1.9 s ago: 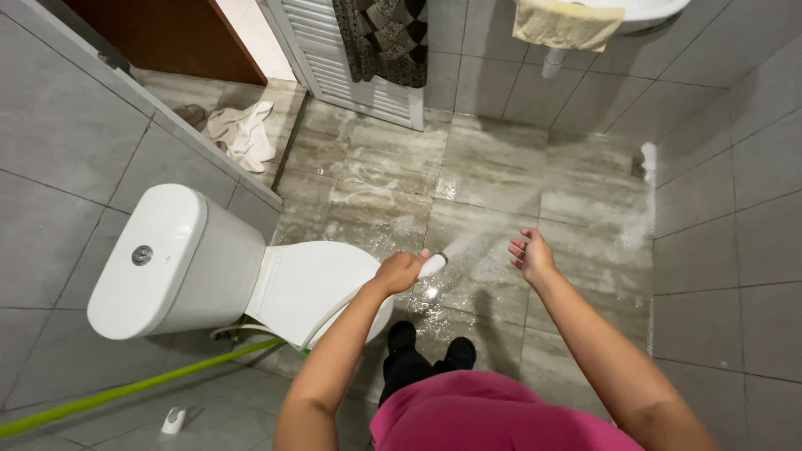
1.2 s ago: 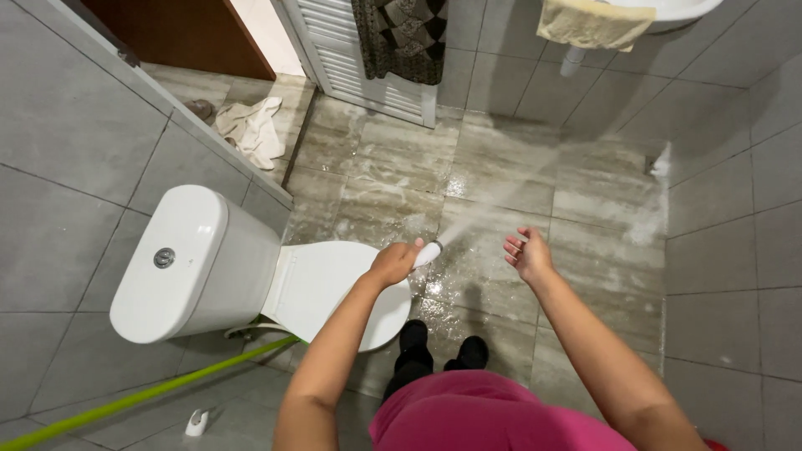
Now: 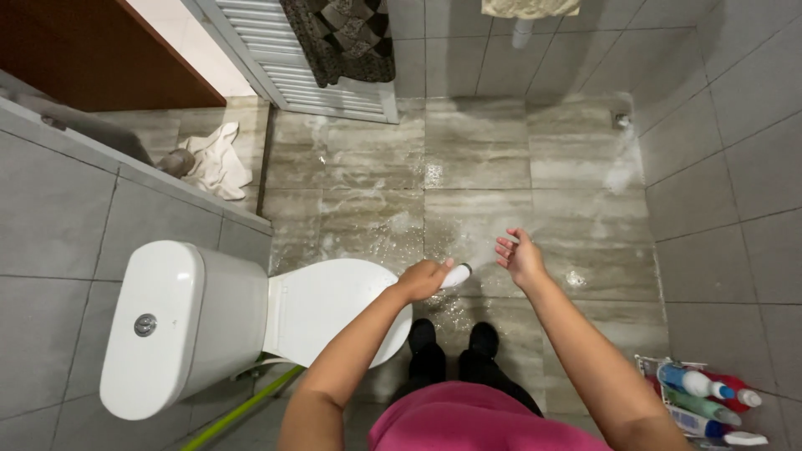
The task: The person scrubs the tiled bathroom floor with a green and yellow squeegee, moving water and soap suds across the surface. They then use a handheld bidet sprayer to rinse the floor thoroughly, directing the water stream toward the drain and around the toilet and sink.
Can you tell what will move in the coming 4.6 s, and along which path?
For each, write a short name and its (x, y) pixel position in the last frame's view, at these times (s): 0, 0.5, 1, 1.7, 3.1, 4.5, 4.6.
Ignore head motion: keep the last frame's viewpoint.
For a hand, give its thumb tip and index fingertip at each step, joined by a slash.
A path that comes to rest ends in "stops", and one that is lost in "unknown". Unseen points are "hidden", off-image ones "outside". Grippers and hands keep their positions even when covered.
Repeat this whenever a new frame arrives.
white handheld bidet sprayer: (452, 277) (459, 276) (438, 247) (446, 255) (446, 257) (452, 266) (447, 260)
left hand: (452, 262)/(442, 286) (460, 261)/(448, 285) (434, 235)/(430, 260) (441, 242)/(435, 264) (442, 243)/(436, 264) (449, 251)/(442, 276) (444, 247)/(439, 273)
right hand: (516, 230)/(508, 231) (531, 229)/(523, 229) (537, 228)/(529, 229) (529, 222)/(517, 223) (534, 224)/(521, 225) stops

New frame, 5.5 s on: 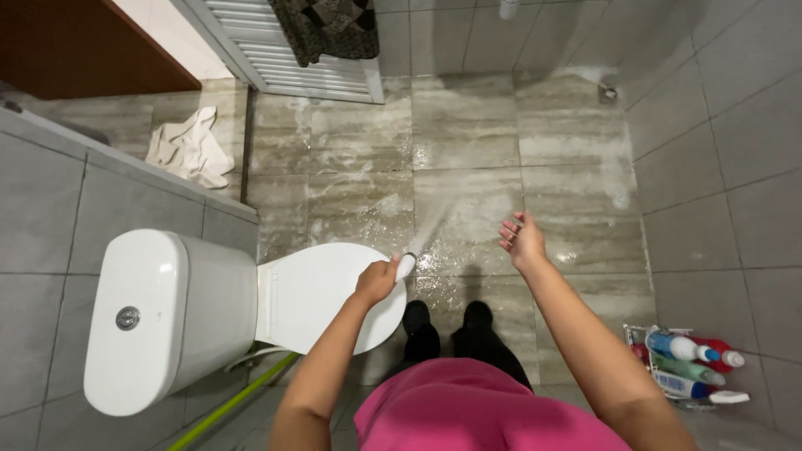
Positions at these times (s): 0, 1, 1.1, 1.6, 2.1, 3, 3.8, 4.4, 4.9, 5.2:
white handheld bidet sprayer: (403, 268) (393, 270) (408, 277) (444, 290) (435, 279) (454, 289) (449, 271) (464, 285) (433, 267) (445, 287)
left hand: (398, 256)/(395, 282) (383, 260)/(387, 285) (400, 268)/(399, 293) (441, 278)/(430, 301) (430, 269)/(425, 290) (449, 278)/(440, 300) (445, 262)/(439, 283) (463, 273)/(449, 295) (428, 257)/(424, 278) (442, 276)/(432, 296)
right hand: (525, 216)/(516, 215) (514, 209)/(502, 212) (512, 209)/(501, 212) (516, 209)/(503, 212) (516, 211)/(505, 215) (509, 211)/(498, 215) (525, 215)/(513, 219) stops

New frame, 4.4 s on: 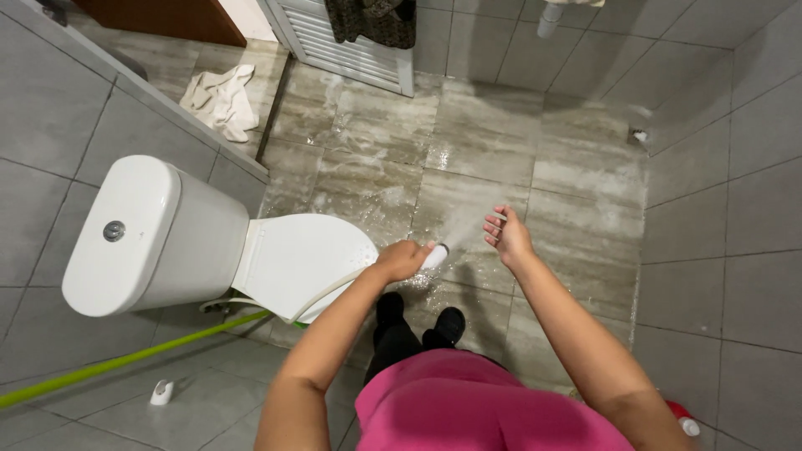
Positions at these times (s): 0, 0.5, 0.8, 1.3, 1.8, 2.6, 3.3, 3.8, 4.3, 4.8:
white handheld bidet sprayer: (432, 258) (406, 235) (414, 257) (396, 263) (406, 258) (404, 259) (435, 265) (454, 258) (454, 236) (448, 239)
left hand: (433, 245)/(417, 266) (403, 222)/(396, 245) (413, 244)/(401, 264) (393, 251)/(387, 270) (402, 244)/(392, 263) (397, 246)/(392, 270) (437, 250)/(419, 270) (454, 241)/(439, 267) (452, 218)/(442, 246) (447, 223)/(439, 246)
right hand: (506, 208)/(496, 210) (509, 209)/(498, 210) (509, 209)/(498, 211) (510, 214)/(496, 217) (506, 213)/(495, 214) (518, 217)/(506, 218) (569, 270)/(560, 266) (567, 308)/(558, 301) (570, 301)/(558, 294) (562, 284)/(551, 278)

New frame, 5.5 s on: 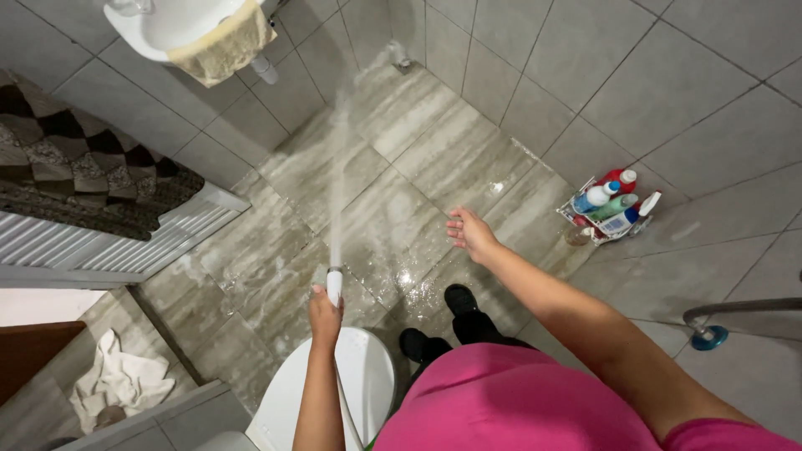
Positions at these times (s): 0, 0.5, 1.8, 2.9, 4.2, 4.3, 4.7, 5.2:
white handheld bidet sprayer: (335, 288) (358, 289) (316, 315) (347, 305) (343, 302) (343, 302) (371, 298) (371, 308)
left hand: (315, 285)/(340, 305) (345, 284)/(362, 305) (301, 315)/(327, 329) (332, 297)/(349, 323) (327, 302)/(350, 318) (326, 302)/(351, 320) (362, 300)/(374, 313) (358, 305)/(373, 325)
right hand: (459, 210)/(451, 214) (462, 216)/(455, 222) (450, 221)/(443, 227) (445, 225)/(438, 230) (449, 215)/(441, 221) stops

